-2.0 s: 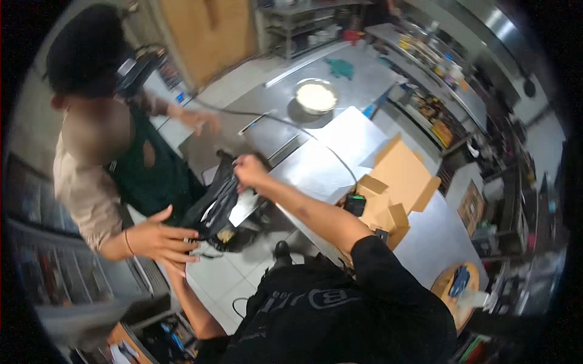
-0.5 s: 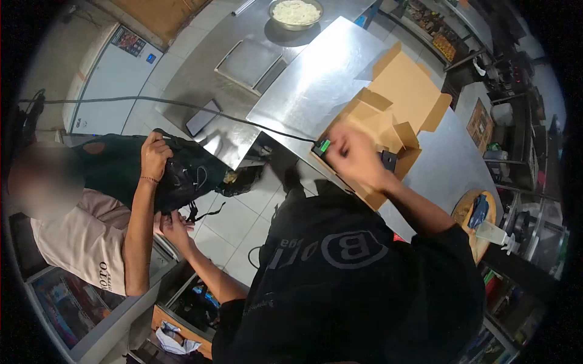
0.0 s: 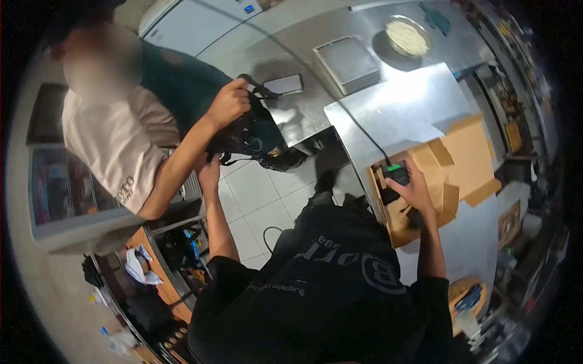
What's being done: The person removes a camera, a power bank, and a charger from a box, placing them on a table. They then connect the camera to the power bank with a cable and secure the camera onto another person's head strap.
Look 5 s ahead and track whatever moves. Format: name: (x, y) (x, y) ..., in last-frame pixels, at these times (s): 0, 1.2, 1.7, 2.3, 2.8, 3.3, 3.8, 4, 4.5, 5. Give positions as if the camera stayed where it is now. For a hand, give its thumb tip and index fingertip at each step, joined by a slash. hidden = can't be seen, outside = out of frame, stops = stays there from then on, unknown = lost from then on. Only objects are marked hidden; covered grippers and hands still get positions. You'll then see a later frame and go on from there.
black vented device with cables: (395, 176) (387, 182) (335, 220) (289, 226) (273, 212) (294, 163) (289, 175) (286, 198) (273, 215) (270, 218)
black waist bag: (239, 132) (201, 188) hidden hidden hidden hidden hidden hidden hidden hidden
left hand: (215, 151)/(214, 150) (255, 205)/(262, 202) (297, 215)/(312, 208) (266, 214)/(284, 200) (247, 201)/(267, 195) (269, 165)/(288, 153) (264, 169)/(285, 164) (266, 184)/(284, 185) (251, 201)/(269, 199) (249, 204)/(268, 203)
right hand: (388, 181)/(397, 159) (389, 168)/(382, 161) (329, 223)/(327, 200) (330, 248)/(325, 236) (357, 246)/(347, 232) (278, 244)/(290, 232) (319, 249)/(313, 241) (332, 254)/(321, 245) (326, 235)/(323, 230) (318, 237)/(317, 241)

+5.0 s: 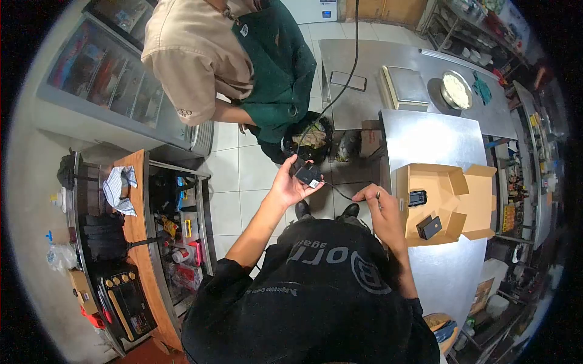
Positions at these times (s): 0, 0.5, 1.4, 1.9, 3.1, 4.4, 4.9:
black vented device with cables: (306, 174) (309, 175) (320, 173) (327, 169) (338, 163) (343, 157) (345, 158)
small black box: (429, 227) (429, 227) (429, 227) (429, 227) (429, 227) (419, 199) (422, 202)
left hand: (294, 152)/(310, 159) (296, 153)/(312, 161) (311, 150)/(329, 157) (316, 146)/(336, 150) (323, 138)/(353, 145) (336, 134)/(360, 142) (331, 133)/(360, 143)
right hand: (368, 189)/(361, 196) (366, 192)/(360, 202) (365, 195)/(359, 207) (359, 201)/(351, 208) (394, 201)/(390, 196) (414, 202)/(436, 195) (426, 203)/(446, 190)

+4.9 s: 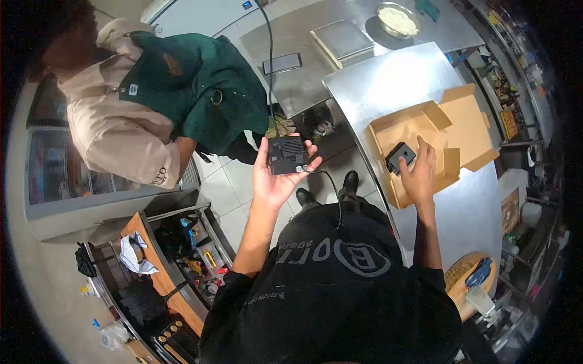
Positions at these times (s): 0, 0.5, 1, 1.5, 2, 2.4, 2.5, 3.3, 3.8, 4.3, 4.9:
black vented device with cables: (288, 155) (288, 157) (282, 156) (299, 165) (230, 225) (211, 219) (208, 216) (172, 207) (177, 189) hidden hidden
black waist bag: hidden hidden hidden hidden hidden hidden hidden (208, 133) (200, 128) (199, 122) (185, 125)
left hand: (263, 137)/(297, 133) (260, 141)/(292, 136) (254, 145)/(283, 138) (279, 147)/(307, 149) (248, 186)/(270, 188) (204, 206)/(213, 204) (197, 208)/(205, 205) (205, 128)/(203, 130) (191, 126)/(188, 116) (193, 106)/(195, 98) (191, 103)/(194, 101)
right hand: (404, 157)/(420, 134) (331, 192)/(325, 156) (334, 188)/(316, 177) (316, 177)/(327, 191) (233, 196)/(236, 200) (202, 193)/(208, 201) (197, 191)/(203, 198) (167, 200)/(175, 203) (173, 180)/(176, 182) (162, 155)/(163, 157) (179, 118)/(186, 110)

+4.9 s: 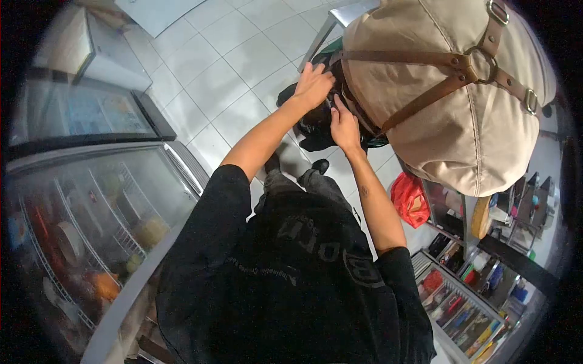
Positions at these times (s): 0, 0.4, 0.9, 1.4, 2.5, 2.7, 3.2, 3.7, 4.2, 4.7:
silver power bank: hidden hidden (337, 108) (336, 110) (342, 104) (344, 101) (333, 98) (313, 77) (290, 99) (309, 114)
black waist bag: (323, 114) (330, 113) (334, 109) (338, 108) (337, 105) (337, 106) (336, 111) (333, 103) (342, 107) (342, 107)
left hand: (327, 85)/(328, 81) (328, 87)/(332, 81) (326, 103)/(328, 101) (339, 119)/(334, 92) (332, 94)/(334, 89) (331, 92)/(326, 97) (330, 105)/(336, 87) (319, 77)/(313, 61) (260, 71)/(289, 70) (270, 80)/(303, 79)
right hand: (333, 106)/(335, 94) (334, 99)/(338, 100) (347, 125)/(343, 123) (341, 123)/(344, 118) (345, 114)/(349, 113) (349, 112)/(351, 111) (344, 111)/(346, 108) (343, 120)/(354, 105) (330, 133)/(329, 124) (318, 146)/(330, 127)

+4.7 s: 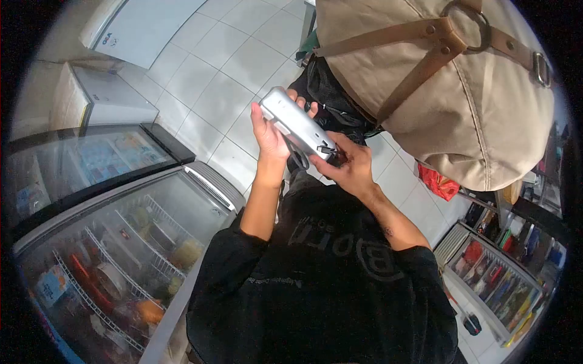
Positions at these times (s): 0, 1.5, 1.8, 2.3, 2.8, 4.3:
black vented device with cables: hidden hidden hidden (386, 166) (344, 162) hidden
silver power bank: (297, 125) (310, 150) (318, 146) (323, 143) (297, 158) (330, 109)
black waist bag: (335, 102) (335, 102) (335, 102) (335, 102) (335, 102) (314, 99)
left hand: (246, 103)/(281, 91) (303, 167)/(321, 137) (319, 158)/(317, 125) (329, 151)/(321, 128) (288, 159)/(308, 137) (317, 83)/(308, 86)
right hand: (314, 154)/(323, 132) (348, 147)/(348, 144) (338, 148)/(339, 147) (343, 148)/(346, 149) (438, 184)/(454, 179) (336, 119)/(333, 106)

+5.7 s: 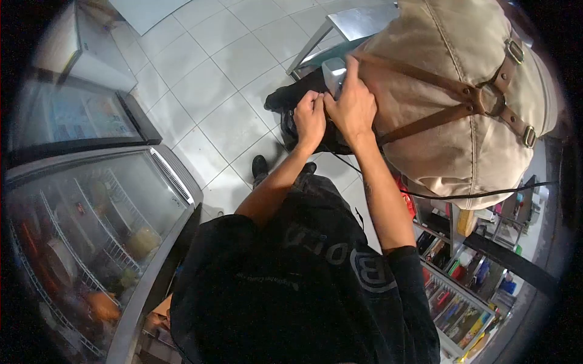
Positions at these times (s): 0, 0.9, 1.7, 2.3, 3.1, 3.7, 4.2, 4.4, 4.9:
black vented device with cables: hidden hidden hidden (305, 146) (342, 111) (339, 96) (333, 89) (327, 95) (326, 100)
black waist bag: (328, 123) (329, 128) (325, 138) (336, 128) (327, 125) (331, 126) (333, 132) stops
left hand: (319, 91)/(320, 98) (318, 92)/(316, 95) (321, 102)/(317, 101) (326, 106)/(323, 106) (321, 105)/(318, 109) (327, 102)/(324, 106) (325, 100)/(323, 105) (324, 99)/(322, 103) (318, 94)/(319, 97)
right hand: (331, 89)/(352, 63) (335, 92)/(338, 69) (326, 109)/(329, 105) (294, 156)/(316, 139) (332, 116)/(333, 108) (333, 102)/(352, 108) (332, 100)/(342, 99) (334, 102)/(339, 80) (340, 107)/(326, 89)

